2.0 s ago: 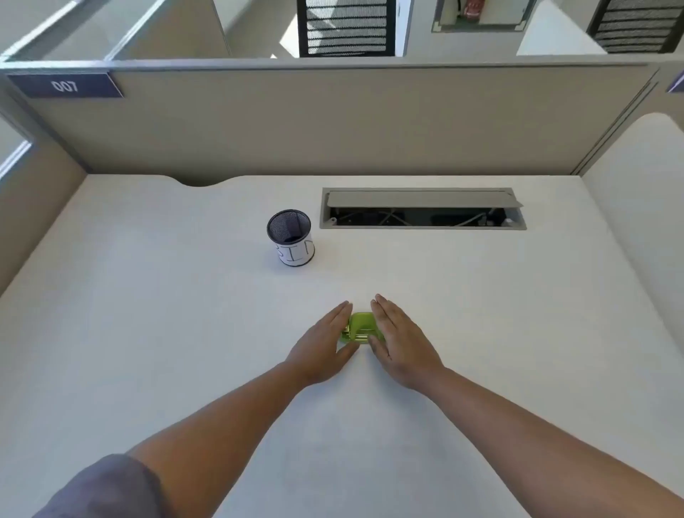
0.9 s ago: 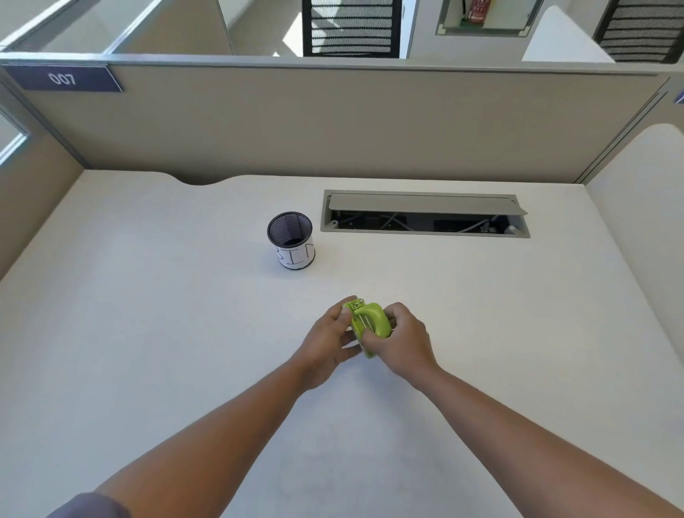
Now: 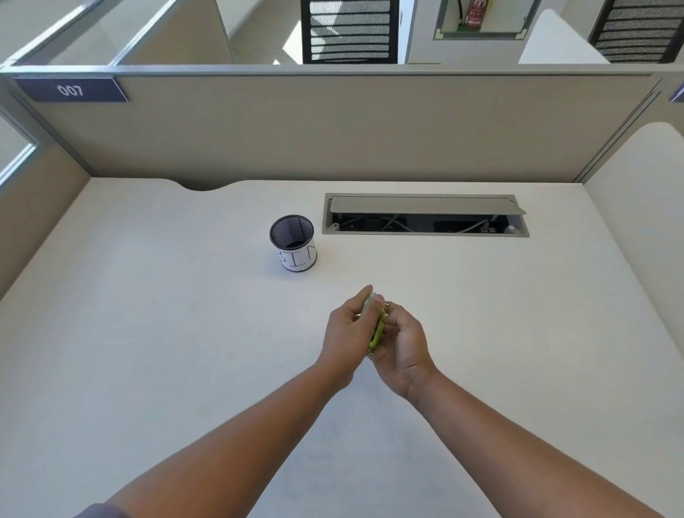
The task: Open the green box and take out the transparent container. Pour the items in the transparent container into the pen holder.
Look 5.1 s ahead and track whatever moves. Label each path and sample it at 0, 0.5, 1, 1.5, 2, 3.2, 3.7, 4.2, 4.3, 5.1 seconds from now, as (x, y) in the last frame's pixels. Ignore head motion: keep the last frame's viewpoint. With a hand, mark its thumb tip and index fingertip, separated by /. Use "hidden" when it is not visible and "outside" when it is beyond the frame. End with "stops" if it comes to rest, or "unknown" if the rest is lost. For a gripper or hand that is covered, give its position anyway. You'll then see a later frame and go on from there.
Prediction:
green plastic box (hole punch): (377, 328) (363, 338) (364, 330) (364, 336) (363, 337) (364, 332) (364, 332) (372, 323) (375, 321) (393, 325)
left hand: (379, 298)/(375, 290) (344, 309)/(380, 316) (349, 304)/(381, 314) (352, 310)/(376, 313) (355, 311)/(375, 317) (348, 304)/(379, 316) (345, 303)/(380, 313) (342, 300)/(378, 308) (341, 301)/(375, 305) (330, 296)/(362, 302)
right hand: (378, 311)/(368, 307) (355, 330)/(358, 320) (357, 324)/(361, 308) (357, 331)/(359, 316) (353, 333)/(356, 315) (353, 324)/(360, 308) (353, 321)/(360, 307) (364, 314)/(369, 300) (368, 313)/(371, 299) (384, 316)/(390, 304)

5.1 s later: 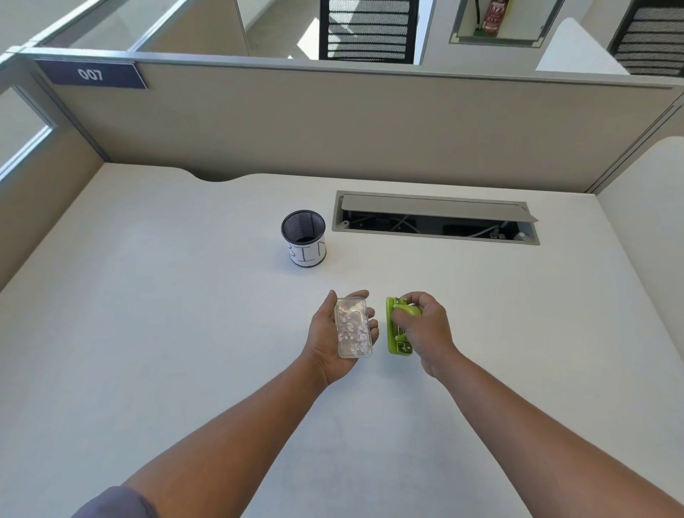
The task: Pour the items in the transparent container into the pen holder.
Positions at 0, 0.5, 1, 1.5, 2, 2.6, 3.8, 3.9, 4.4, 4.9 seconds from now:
transparent plastic container: (353, 327) (350, 322) (351, 321) (345, 307) (334, 278) (338, 233) (307, 223) (305, 225) (306, 233) (306, 219)
left hand: (340, 292)/(372, 300) (336, 289)/(367, 294) (338, 288)/(368, 293) (328, 277)/(359, 277) (313, 256)/(340, 245) (302, 249)/(289, 223) (319, 233)/(283, 209) stops
right hand: (393, 315)/(398, 304) (390, 318)/(391, 307) (389, 319)/(392, 307) (383, 308)/(385, 301) (333, 307)/(349, 277) (345, 251)/(352, 225) (325, 218)/(308, 196) (328, 218)/(317, 210) (332, 230)/(328, 233) (330, 228)/(325, 227)

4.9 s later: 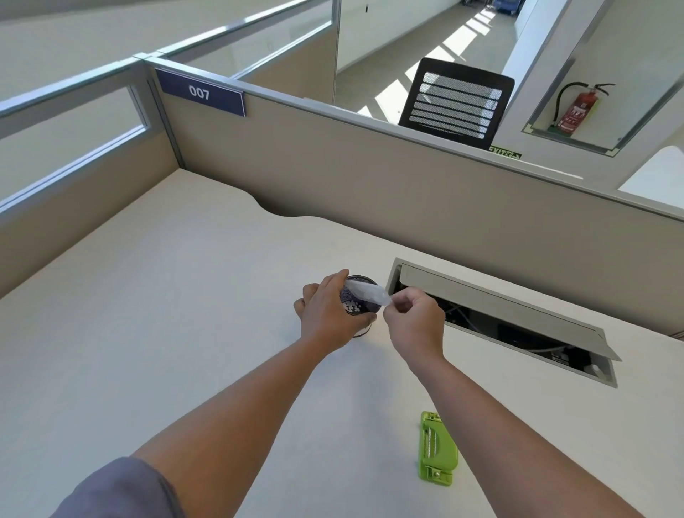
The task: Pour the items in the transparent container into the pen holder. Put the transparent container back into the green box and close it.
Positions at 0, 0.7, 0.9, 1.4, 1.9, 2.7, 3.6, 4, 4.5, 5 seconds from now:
green plastic box (hole punch): (437, 448) (437, 448) (437, 448) (437, 448) (437, 448) (438, 448) (441, 456) (447, 468) (444, 474) (439, 468)
transparent plastic container: (368, 292) (396, 298) (397, 299) (400, 311) (409, 383) (388, 434) (401, 442) (408, 453) (419, 459) (427, 461)
left hand: (377, 311)/(345, 270) (377, 311)/(345, 270) (376, 311)/(345, 270) (376, 314)/(364, 301) (385, 368)/(392, 379) (379, 413)/(379, 421) (393, 425)/(414, 431) (394, 396)/(430, 432) (410, 396)/(445, 435) (428, 410)/(463, 447)
right hand: (390, 309)/(387, 307) (400, 325)/(409, 321) (400, 326)/(412, 322) (403, 340)/(415, 335) (414, 420)/(429, 412) (432, 448)/(448, 431) (439, 456)/(438, 434) (453, 433)/(424, 433) (449, 427)/(425, 432) (448, 424)/(447, 453)

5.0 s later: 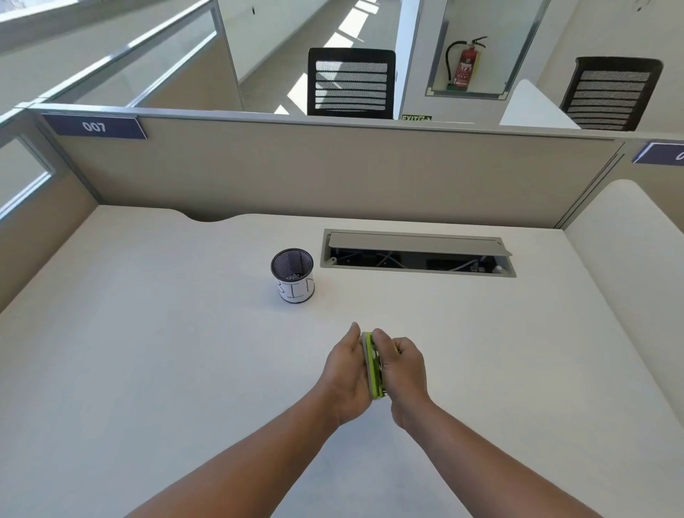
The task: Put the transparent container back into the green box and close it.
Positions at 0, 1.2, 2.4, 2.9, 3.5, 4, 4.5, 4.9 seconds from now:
left hand: (358, 328)/(390, 344) (361, 344)/(380, 352) (351, 335)/(357, 331) (350, 340)/(355, 338) (345, 345)/(358, 339) (345, 377)/(360, 340) (346, 374)/(361, 341) (348, 381)/(366, 348)
right hand: (374, 331)/(382, 355) (379, 331)/(383, 349) (392, 352)/(385, 354) (393, 351)/(386, 347) (389, 375)/(389, 339) (392, 384)/(389, 349) (398, 385)/(392, 352) (400, 357)/(399, 365)

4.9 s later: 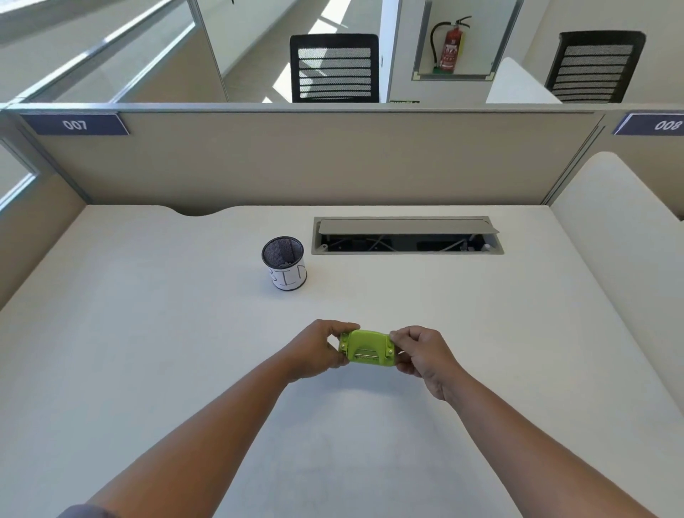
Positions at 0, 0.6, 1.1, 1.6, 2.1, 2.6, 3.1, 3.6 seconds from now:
left hand: (342, 360)/(358, 328) (339, 359)/(347, 330) (339, 344)/(346, 326) (337, 331)/(346, 333) (339, 362)/(349, 330) (346, 360)/(350, 328) (343, 355)/(349, 332) (345, 353)/(349, 329)
right hand: (391, 335)/(391, 342) (383, 365)/(379, 338) (389, 367)/(385, 339) (387, 368)/(382, 340) (388, 368)/(383, 341) (387, 360)/(382, 331) (383, 355)/(376, 331) (379, 354)/(377, 326)

